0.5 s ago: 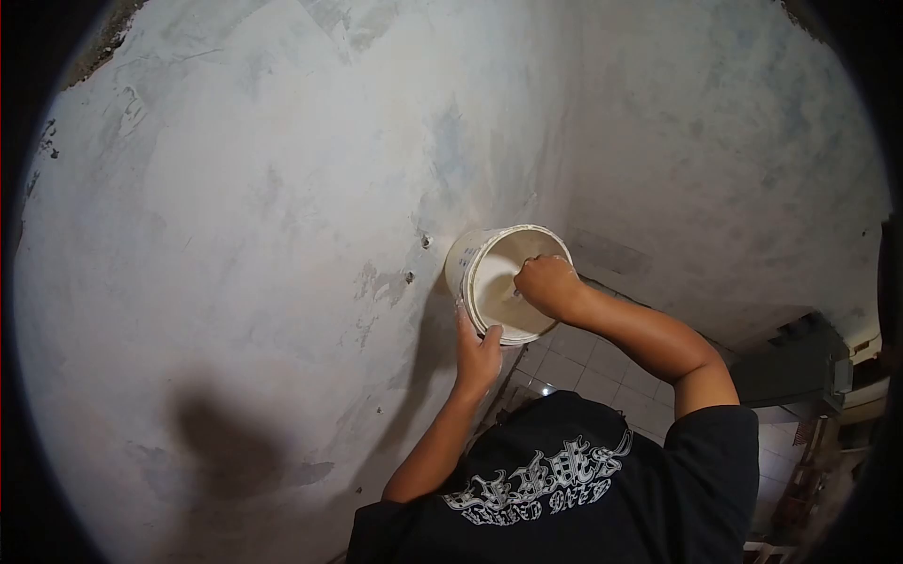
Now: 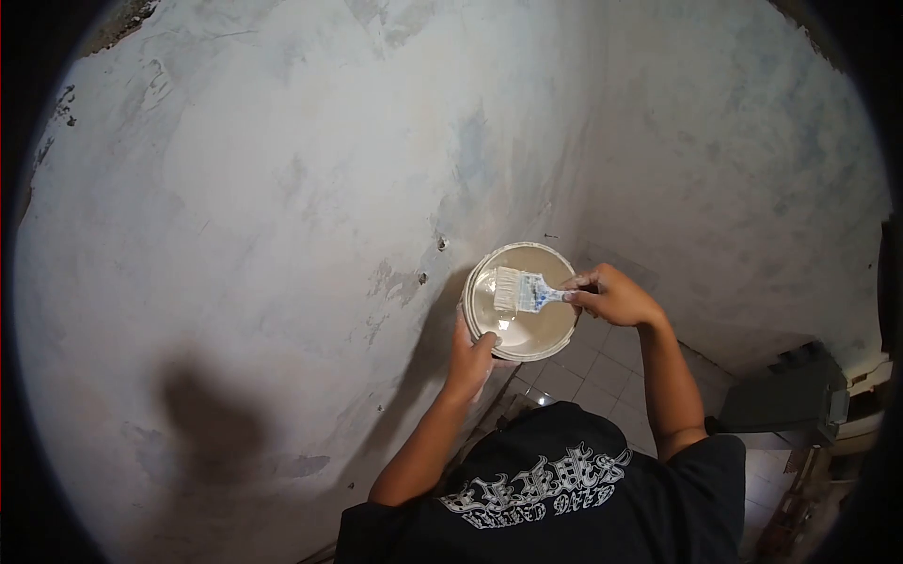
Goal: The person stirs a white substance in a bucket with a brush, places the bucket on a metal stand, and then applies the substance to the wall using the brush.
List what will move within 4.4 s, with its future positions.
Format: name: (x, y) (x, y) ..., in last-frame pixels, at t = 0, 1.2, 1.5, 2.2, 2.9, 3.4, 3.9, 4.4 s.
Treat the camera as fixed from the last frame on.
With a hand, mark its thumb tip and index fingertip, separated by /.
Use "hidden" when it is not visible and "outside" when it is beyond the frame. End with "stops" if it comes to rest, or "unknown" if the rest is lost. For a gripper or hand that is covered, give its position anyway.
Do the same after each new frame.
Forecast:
white plastic paint bucket: (521, 302) (546, 292) (544, 287) (539, 292) (536, 290) (542, 288) (544, 294) (534, 287)
flat paintbrush: (532, 292) (533, 109) outside (554, 59) (552, 94) outside (585, 151) (550, 46)
left hand: (494, 336)/(475, 297) (491, 333)/(470, 271) (488, 335)/(467, 273) (476, 330)/(462, 271) (480, 331)/(468, 274) (482, 322)/(476, 268) (483, 325)/(478, 266) (471, 316)/(471, 264)
right hand: (570, 300)/(561, 293) (590, 102)/(560, 98) outside (603, 59)/(585, 55) (592, 109)/(572, 98) (629, 7)/outside (625, 144)/(613, 138) (581, 82)/(576, 78)

